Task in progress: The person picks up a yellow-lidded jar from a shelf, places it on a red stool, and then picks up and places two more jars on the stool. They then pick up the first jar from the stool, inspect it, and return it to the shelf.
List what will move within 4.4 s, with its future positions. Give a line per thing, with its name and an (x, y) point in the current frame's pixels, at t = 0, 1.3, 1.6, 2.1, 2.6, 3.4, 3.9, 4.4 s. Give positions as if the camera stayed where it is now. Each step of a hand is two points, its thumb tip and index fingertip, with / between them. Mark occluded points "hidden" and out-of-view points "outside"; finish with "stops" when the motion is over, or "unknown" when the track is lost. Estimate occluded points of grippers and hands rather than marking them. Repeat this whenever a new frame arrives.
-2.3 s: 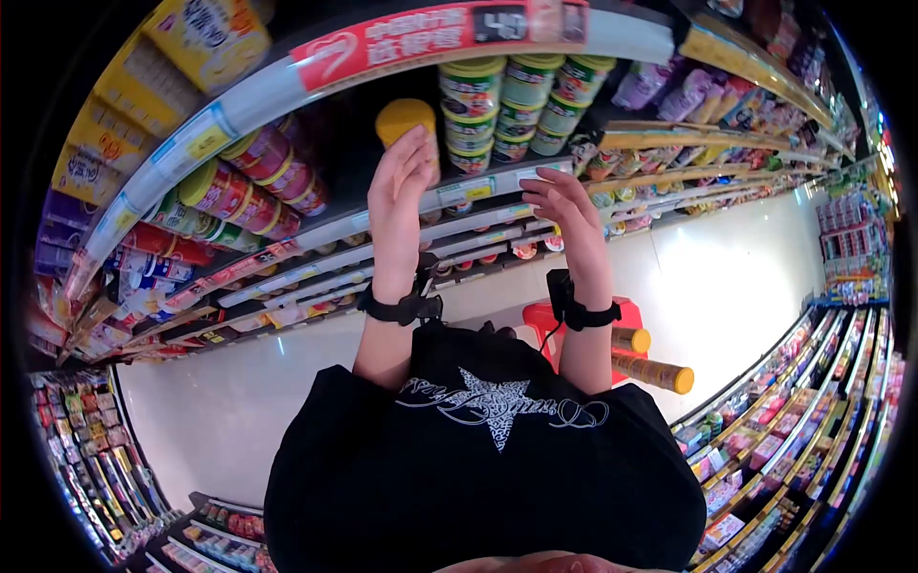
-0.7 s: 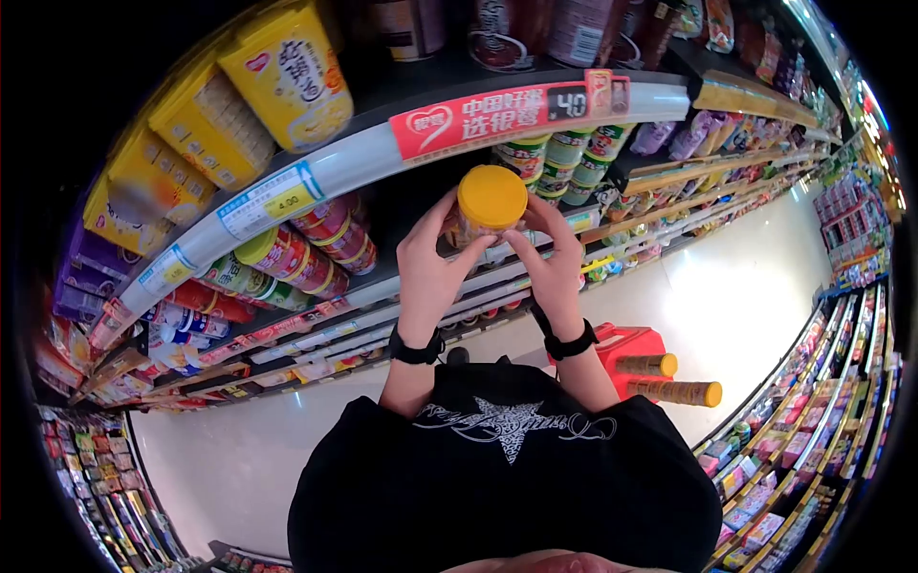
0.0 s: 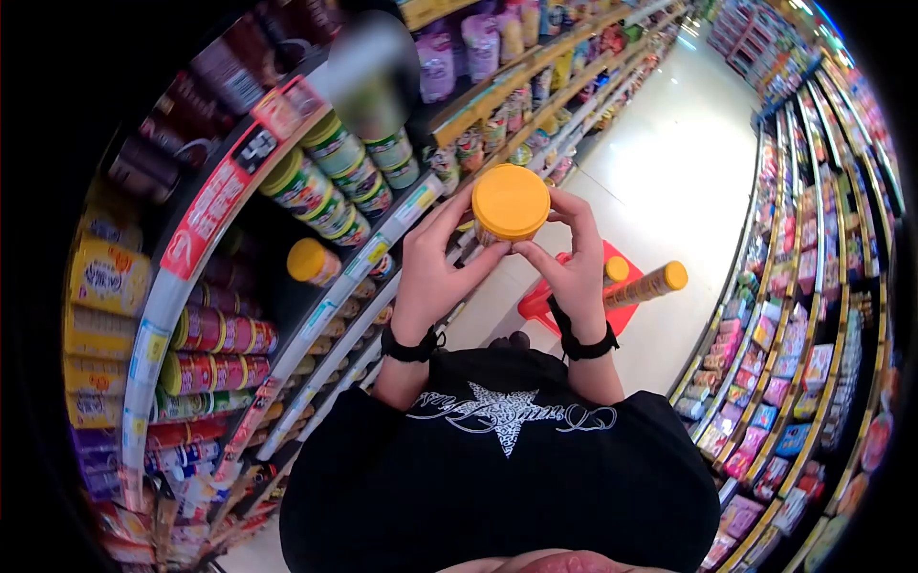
orange-yellow lidded jar: (509, 208) (627, 257) (618, 265) stops
orange-yellow lidded jar: (313, 262) (313, 262) (313, 262) (313, 262) (313, 262) (312, 262) (331, 258) (315, 262)
left hand: (502, 246)/(476, 186) (611, 261)/(623, 239) (605, 270)/(616, 248) (608, 270)/(613, 248) (567, 211)/(565, 183) (295, 280)/(271, 260) (317, 279)/(284, 261) (302, 285)/(270, 268)
right hand: (516, 244)/(546, 191) (630, 265)/(649, 256) (619, 275)/(638, 266) (616, 274)/(639, 268) (586, 211)/(602, 197) (335, 269)/(331, 244) (321, 276)/(319, 244) (299, 286)/(293, 243)

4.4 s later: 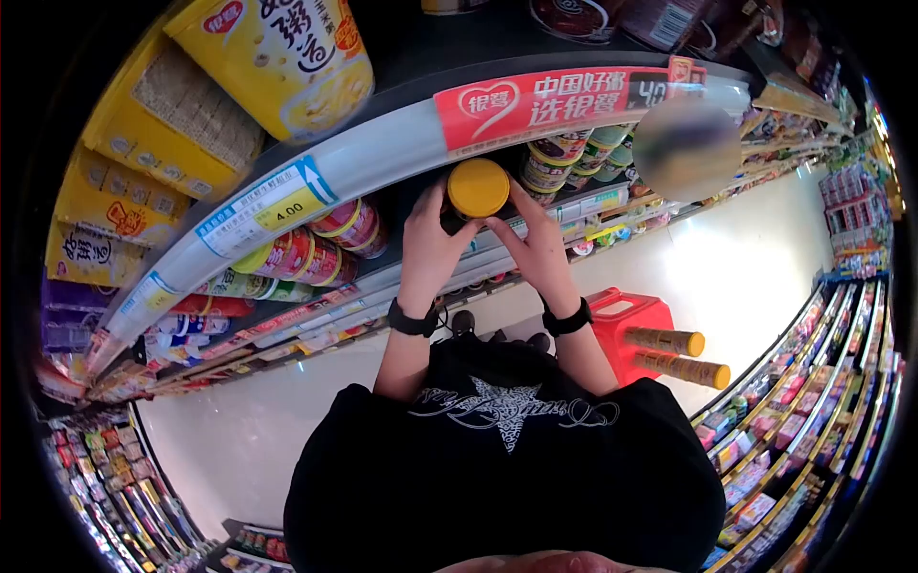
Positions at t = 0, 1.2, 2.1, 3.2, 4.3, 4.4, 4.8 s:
orange-yellow lidded jar: (476, 193) (718, 317) (708, 346) hidden (707, 349) stops
left hand: (478, 218)/(448, 176) (722, 350)/(733, 306) (712, 353)/(724, 341) (735, 326)/(744, 308) (409, 218)/(413, 216) (371, 239)/(366, 231) (360, 257)/(295, 229)
right hand: (489, 222)/(508, 174) (726, 352)/(746, 337) (703, 360)/(718, 355) (733, 340)/(739, 330) (456, 215)/(442, 191) (412, 214)/(400, 188) (333, 208)/(329, 162)

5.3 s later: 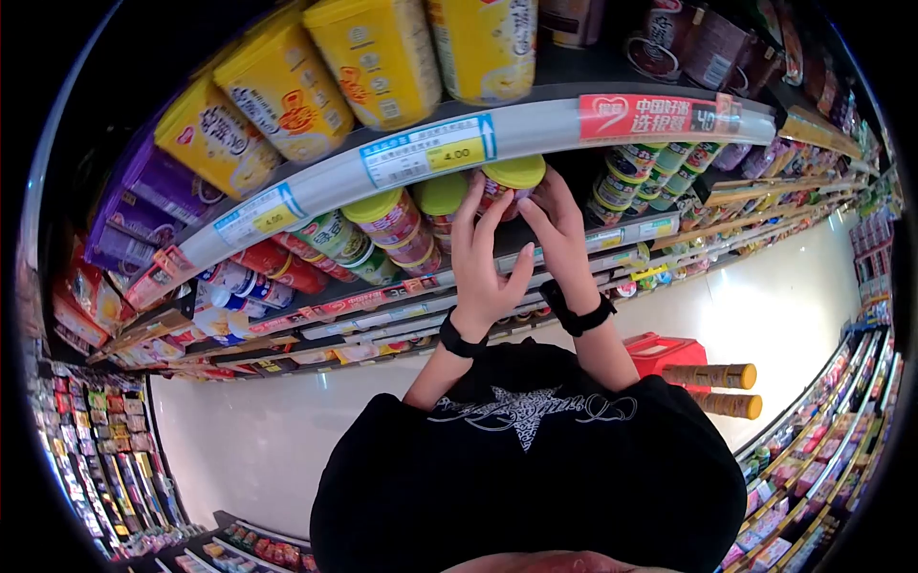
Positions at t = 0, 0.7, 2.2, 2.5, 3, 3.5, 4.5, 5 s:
pink can with lime-yellow lid: (511, 180) (711, 267) (762, 378) stops
left hand: (524, 242)/(506, 194) (699, 277)/(694, 226) (761, 380)/(771, 363) (760, 378)/(769, 361) (791, 351)/(803, 333) (791, 515)/(824, 506) unknown
right hand: (519, 202)/(530, 160) (715, 288)/(735, 263) (758, 389)/(771, 381) (757, 389)/(771, 381) (784, 379)/(802, 368) (740, 302)/(745, 282) unknown

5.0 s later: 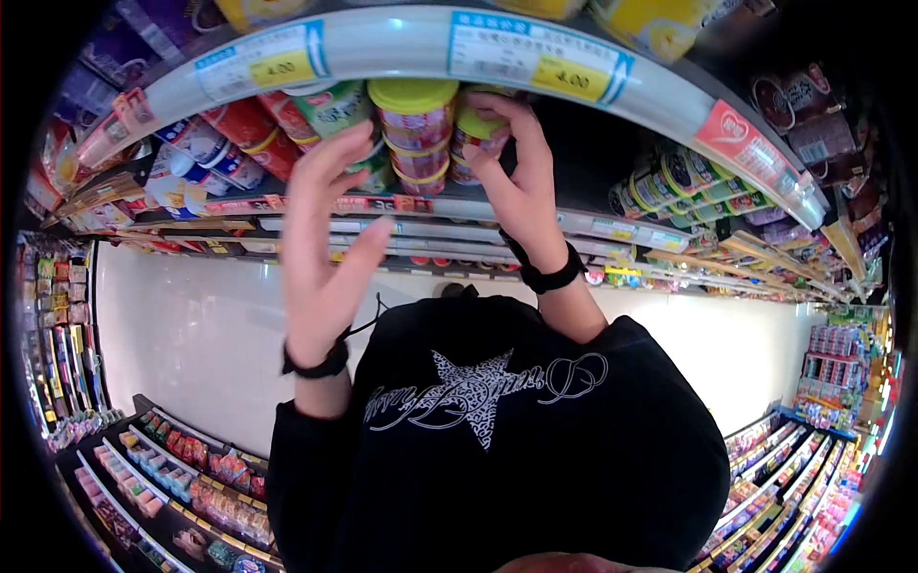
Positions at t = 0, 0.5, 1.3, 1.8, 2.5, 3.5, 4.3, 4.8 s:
pink can with lime-yellow lid: (698, 418) (698, 418) (698, 418) (698, 418) hidden (693, 416) (707, 376) (654, 296)
pink can with lime-yellow lid: (415, 109) (417, 118) (659, 268) (733, 383) (726, 433) (708, 424) (730, 385) (690, 294)
left hand: (386, 222)/(353, 131) (415, 182)/(368, 109) (641, 302)/(644, 227) (713, 392)/(742, 355) (719, 433)/(736, 418) (694, 426)/(713, 414) (714, 397)/(733, 370) (672, 327)/(675, 279)
right hand: (469, 154)/(476, 106) (423, 148)/(460, 79) (650, 307)/(687, 269) (721, 403)/(743, 392) (717, 441)/(727, 442) (693, 429)/(703, 429) (708, 399)/(722, 393) (669, 326)/(686, 307)

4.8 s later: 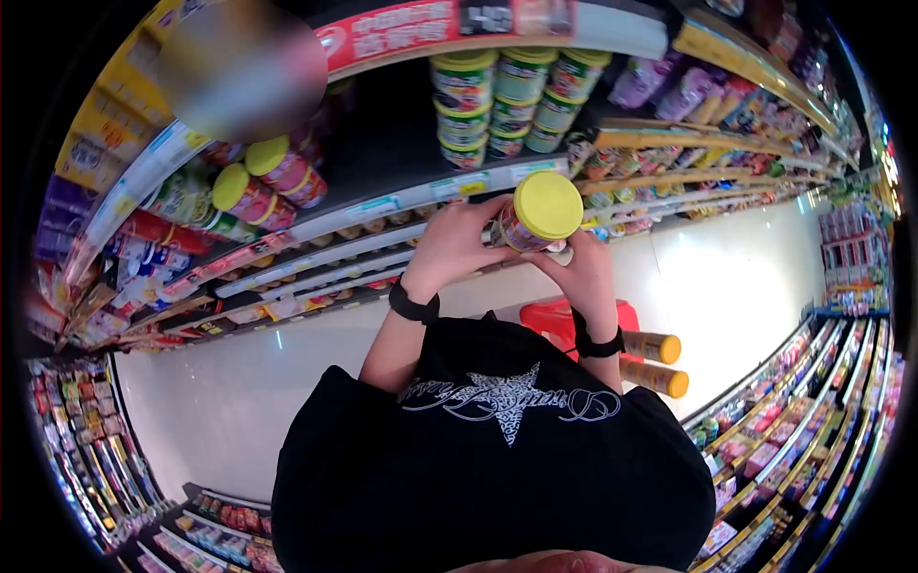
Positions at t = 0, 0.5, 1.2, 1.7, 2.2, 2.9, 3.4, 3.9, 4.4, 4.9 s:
pink can with lime-yellow lid: (508, 232) (373, 193) hidden hidden hidden hidden hidden (657, 403) (669, 468) (686, 506)
pink can with lime-yellow lid: (541, 212) (390, 159) (331, 148) (402, 154) (610, 241) (722, 349) (707, 385) (672, 415) (681, 485) (689, 520)
left hand: (522, 257)/(512, 203) (380, 208)/(363, 163) (332, 189)/(309, 152) (390, 202)/(374, 155) (581, 272)/(591, 228) (695, 356)/(710, 333) (675, 384)/(696, 363) (646, 416)/(677, 392) (658, 482)/(691, 467) (675, 516)/(699, 501)
right hand: (527, 257)/(550, 229) (380, 209)/(404, 164) (327, 186)/(344, 133) (389, 196)/(419, 148) (589, 279)/(632, 252) (710, 365)/(724, 357) (707, 407)/(709, 393) (666, 433)/(676, 420) (671, 496)/(673, 478) (686, 525)/(687, 507)

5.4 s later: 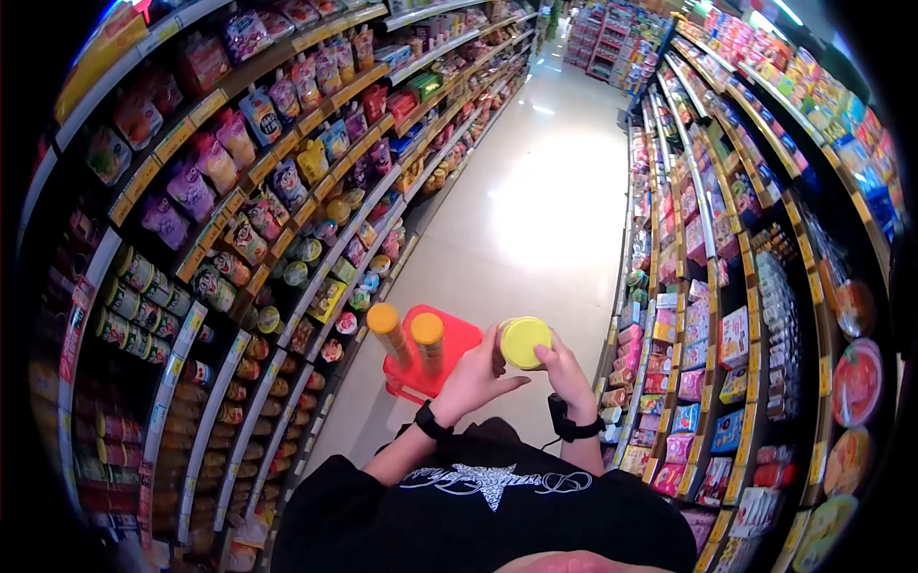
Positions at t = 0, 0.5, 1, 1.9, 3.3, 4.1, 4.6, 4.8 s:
pink can with lime-yellow lid: (508, 341) (480, 285) (479, 309) hidden hidden hidden hidden hidden
pink can with lime-yellow lid: (525, 344) (499, 292) (491, 309) (456, 329) stops
left hand: (524, 378)/(508, 327) (517, 298)/(470, 279) (504, 308)/(469, 309) (498, 328)/(486, 321) (440, 366)/(428, 329) (442, 366)/(426, 322) (442, 363)/(427, 319) (436, 357)/(425, 319)
right hand: (533, 346)/(531, 325) (499, 288)/(491, 277) (487, 303)/(481, 303) (464, 322)/(466, 321) (437, 347)/(432, 318) (434, 338)/(431, 313) stops

